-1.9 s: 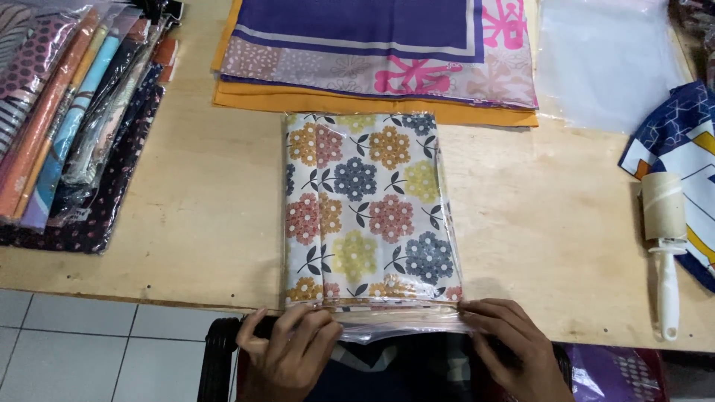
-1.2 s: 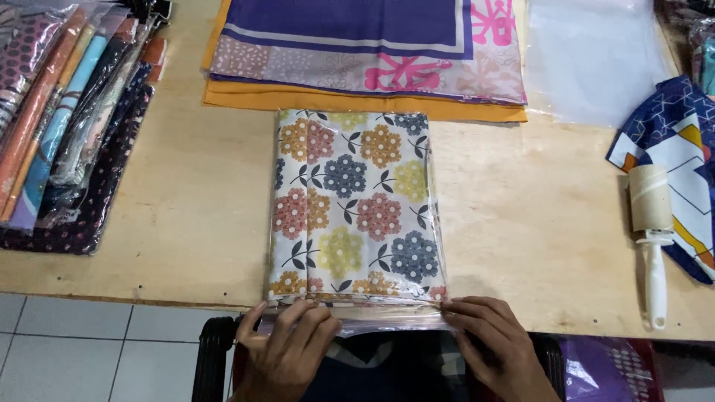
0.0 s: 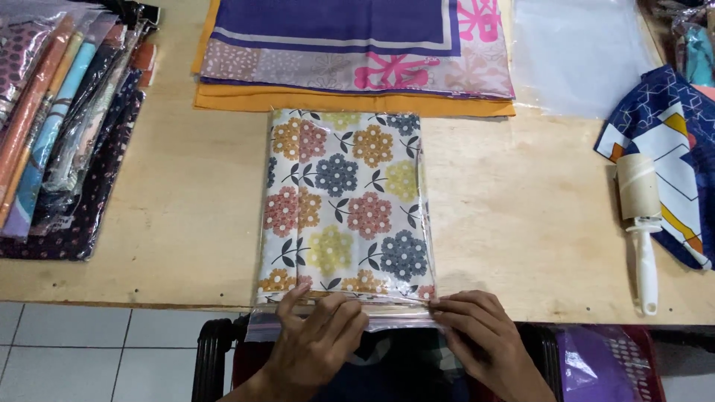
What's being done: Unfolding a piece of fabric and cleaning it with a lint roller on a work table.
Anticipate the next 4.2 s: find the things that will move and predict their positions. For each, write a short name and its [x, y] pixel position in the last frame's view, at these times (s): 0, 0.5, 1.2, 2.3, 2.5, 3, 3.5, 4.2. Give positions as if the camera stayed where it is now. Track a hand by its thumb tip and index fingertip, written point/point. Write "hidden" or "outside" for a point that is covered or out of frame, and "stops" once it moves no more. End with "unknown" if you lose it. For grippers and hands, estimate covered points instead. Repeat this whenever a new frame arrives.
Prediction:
left hand: [364, 316]/[361, 322] [372, 314]/[372, 319] [400, 312]/[386, 319] [416, 309]/[407, 326] [423, 310]/[416, 320] [422, 309]/[418, 321] [397, 304]/[396, 322] [366, 320]/[369, 316]
right hand: [438, 332]/[430, 316] [437, 332]/[431, 316] [437, 330]/[433, 317] [437, 330]/[433, 317] [436, 330]/[433, 317] [431, 328]/[430, 317] [421, 330]/[424, 313] [417, 332]/[409, 320]

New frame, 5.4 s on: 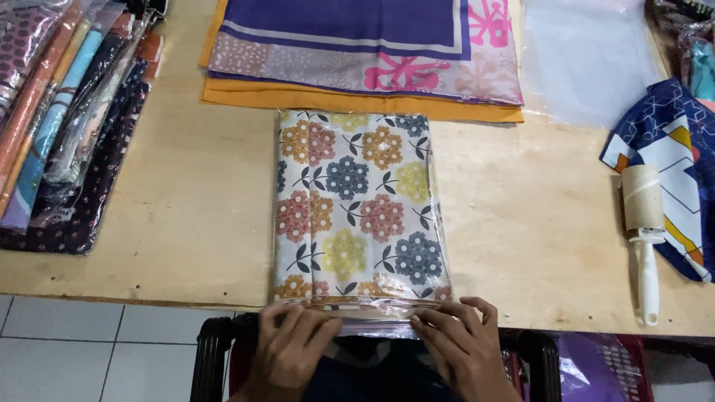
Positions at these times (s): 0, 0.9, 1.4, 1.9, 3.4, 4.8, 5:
floral fabric in clear zip bag: [357, 219] [362, 219] [387, 227] [421, 223] [436, 234] outside outside
left hand: [333, 325]/[339, 323] [291, 323]/[297, 327] outside/[369, 393] [331, 179]/[309, 150] [416, 170]/[406, 171] unknown
right hand: [420, 335]/[409, 318] [423, 331]/[415, 318] [522, 272]/[525, 250] [501, 262]/[544, 223] [519, 266]/[513, 283] outside [12, 64]/[4, 81]

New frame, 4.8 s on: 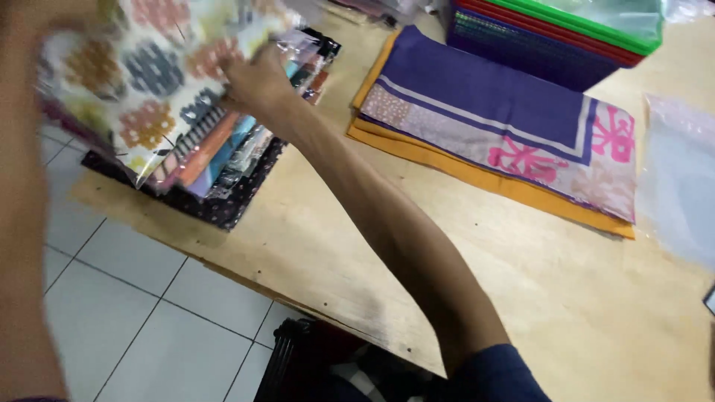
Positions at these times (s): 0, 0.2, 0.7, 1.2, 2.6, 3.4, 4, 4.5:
floral fabric in clear zip bag: [162, 73] [174, 72] [177, 79] [318, 36] stops
purple scarf with pink patterned border: [503, 123] [503, 123] [503, 123] [503, 123] [518, 117] [510, 116] stops
right hand: [227, 54]/[240, 44] [245, 76]/[236, 87] [255, 89]/[266, 69] [488, 221]/[486, 199] [535, 176]/[552, 158] [440, 109]/[449, 129] [443, 107]/[440, 116] [436, 123]/[440, 107]

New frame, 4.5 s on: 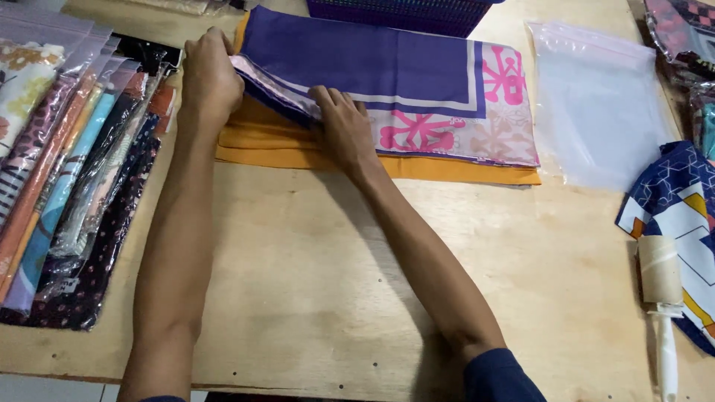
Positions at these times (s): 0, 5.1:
purple scarf with pink patterned border: [391, 89] [320, 281]
right hand: [317, 117]/[315, 98] outside/[592, 392]

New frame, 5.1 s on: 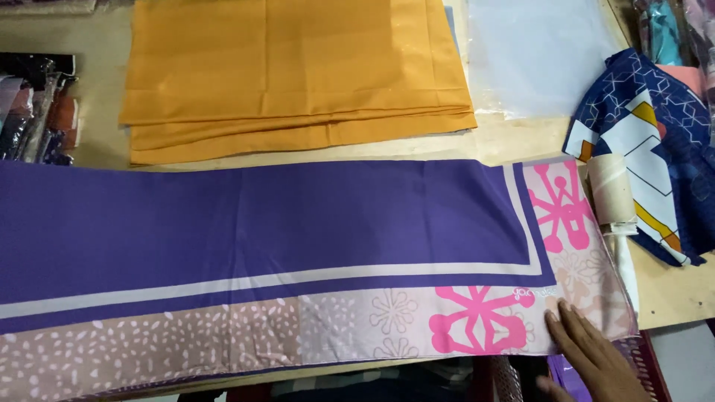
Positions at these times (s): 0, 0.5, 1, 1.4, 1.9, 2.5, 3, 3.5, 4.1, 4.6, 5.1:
purple scarf with pink patterned border: [279, 262] [286, 257] [285, 261] [290, 265] [297, 265] [291, 266] [292, 264] [301, 262] [296, 264] [311, 263] [316, 262]
white-handled lint roller: [617, 226] [617, 226] [617, 226] [617, 226] [617, 226] [628, 221] [654, 187] [619, 178] stops
right hand: [544, 383]/[549, 316] [473, 246]/[474, 196] [519, 183]/[516, 151] [528, 139]/[544, 159] [532, 159]/[543, 147] [617, 261]/[649, 242] [648, 218]/[670, 208] [577, 219]/[612, 187] [603, 243]/[614, 253] [615, 244]/[628, 259] [620, 249]/[635, 262]

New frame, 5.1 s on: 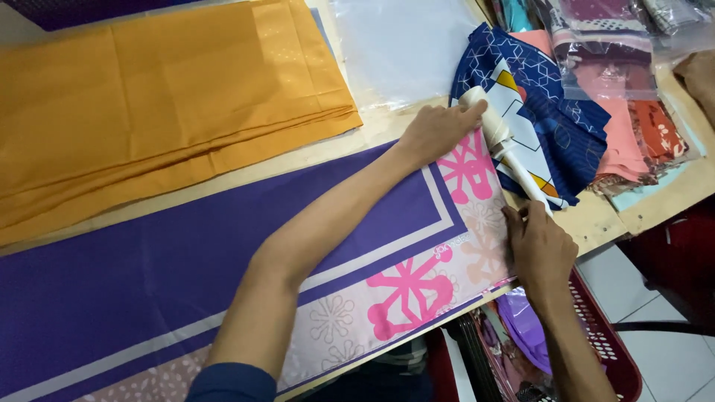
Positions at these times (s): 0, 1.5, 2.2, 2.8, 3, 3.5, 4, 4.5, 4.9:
purple scarf with pink patterned border: [235, 296] [201, 301] [194, 295] [195, 298] [200, 296] [190, 300] stops
white-handled lint roller: [499, 143] [499, 143] [499, 143] [499, 143] [499, 143] [499, 143] [519, 135] [289, 303] [431, 204]
left hand: [473, 123]/[485, 103] [150, 199]/[143, 203] [211, 265]/[207, 217] [145, 277]/[125, 229] [106, 263]/[58, 225] [234, 314]/[219, 250] [230, 325]/[217, 259] [188, 286]/[168, 229] [188, 284]/[162, 226]
right hand: [508, 209]/[523, 217] [408, 110]/[428, 123] [381, 152]/[377, 133] [420, 166]/[425, 131] [421, 163]/[431, 127] [419, 201]/[419, 167] [515, 155]/[528, 163] [318, 329]/[312, 299] [432, 238]/[437, 241]

